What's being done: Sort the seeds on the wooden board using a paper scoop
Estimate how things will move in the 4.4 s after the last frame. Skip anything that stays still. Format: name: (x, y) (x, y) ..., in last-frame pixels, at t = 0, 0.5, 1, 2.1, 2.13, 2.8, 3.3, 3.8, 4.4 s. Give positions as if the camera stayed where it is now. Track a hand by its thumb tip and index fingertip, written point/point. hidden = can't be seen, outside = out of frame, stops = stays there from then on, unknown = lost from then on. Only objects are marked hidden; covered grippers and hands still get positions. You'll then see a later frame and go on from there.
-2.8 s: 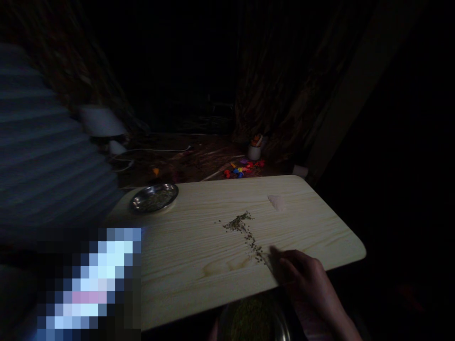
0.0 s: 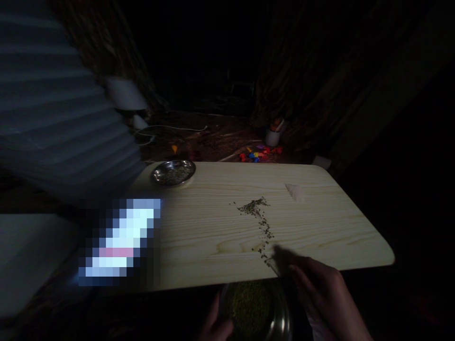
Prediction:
clear flat scoop: (277, 266) (279, 264) (278, 264) (275, 260) (275, 260) (279, 259) (281, 254) (282, 248) (280, 257)
right hand: (296, 271)/(289, 269) (298, 267)/(290, 260) (294, 268)/(286, 261) (293, 265)/(287, 259) (293, 264)/(286, 259) (296, 263)/(289, 256) (299, 258)/(292, 253) (297, 251)/(291, 248) (299, 265)/(292, 258)

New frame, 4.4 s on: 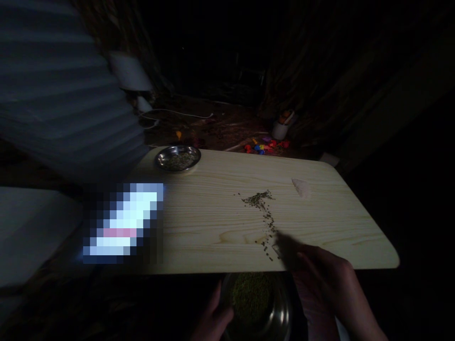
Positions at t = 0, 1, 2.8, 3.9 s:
clear flat scoop: (283, 251) (293, 245) (273, 252) (246, 271)
steel bowl of green seeds: (257, 305) (257, 299) (253, 302) (228, 303)
left hand: (226, 307)/(223, 274) (227, 307)/(233, 276) (220, 309)/(219, 273) (202, 299)/(202, 271)
right hand: (303, 260)/(296, 254) (310, 251)/(304, 245) (293, 259)/(285, 252) (265, 284)/(255, 275)

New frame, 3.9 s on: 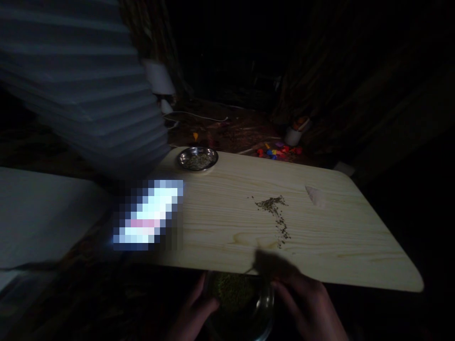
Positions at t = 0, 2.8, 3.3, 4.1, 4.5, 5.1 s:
clear flat scoop: (259, 273) (287, 223) (286, 237) (269, 242) (284, 245) (296, 255)
steel bowl of green seeds: (238, 303) hidden hidden (259, 304) stops
right hand: (278, 288)/(268, 279) (301, 226)/(297, 227) (305, 240)/(300, 240) (287, 244)/(280, 240) (303, 252)/(298, 249) (313, 263)/(307, 258)

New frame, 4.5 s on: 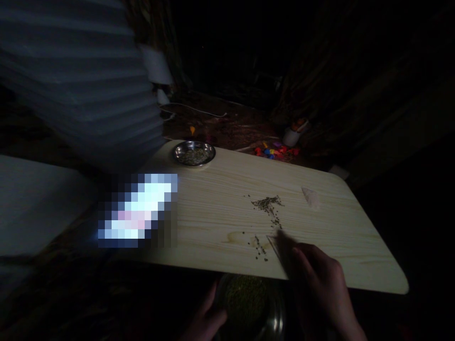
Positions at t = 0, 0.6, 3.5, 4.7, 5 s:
clear flat scoop: (278, 245) (289, 256) (254, 260) (280, 258) (277, 253)
steel bowl of green seeds: (250, 307) (248, 307) (238, 308) (245, 310) (247, 310)
left hand: (218, 310)/(218, 278) (218, 308)/(219, 277) (208, 306)/(209, 271) unknown
right hand: (297, 253)/(292, 250) (306, 264)/(300, 259) (275, 267)/(267, 261) (297, 266)/(290, 259) (295, 263)/(288, 256)

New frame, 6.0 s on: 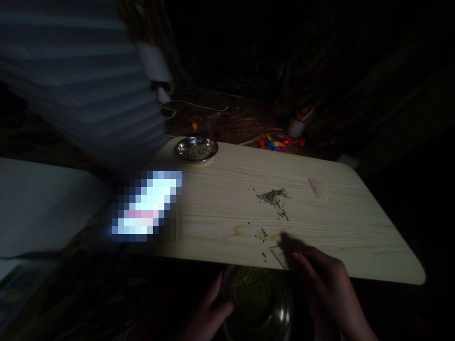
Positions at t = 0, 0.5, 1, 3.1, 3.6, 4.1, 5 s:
clear flat scoop: (281, 254) (273, 258) (287, 247) (313, 224) (315, 190) (285, 219) (274, 248)
left hand: (233, 301)/(231, 258) (225, 297)/(223, 265) (226, 298)/(224, 265) unknown
right hand: (297, 259)/(289, 253) (293, 266)/(286, 261) (305, 254)/(298, 246) (330, 224)/(325, 222) (329, 196)/(326, 196) (310, 222)/(307, 224) (293, 261)/(287, 256)

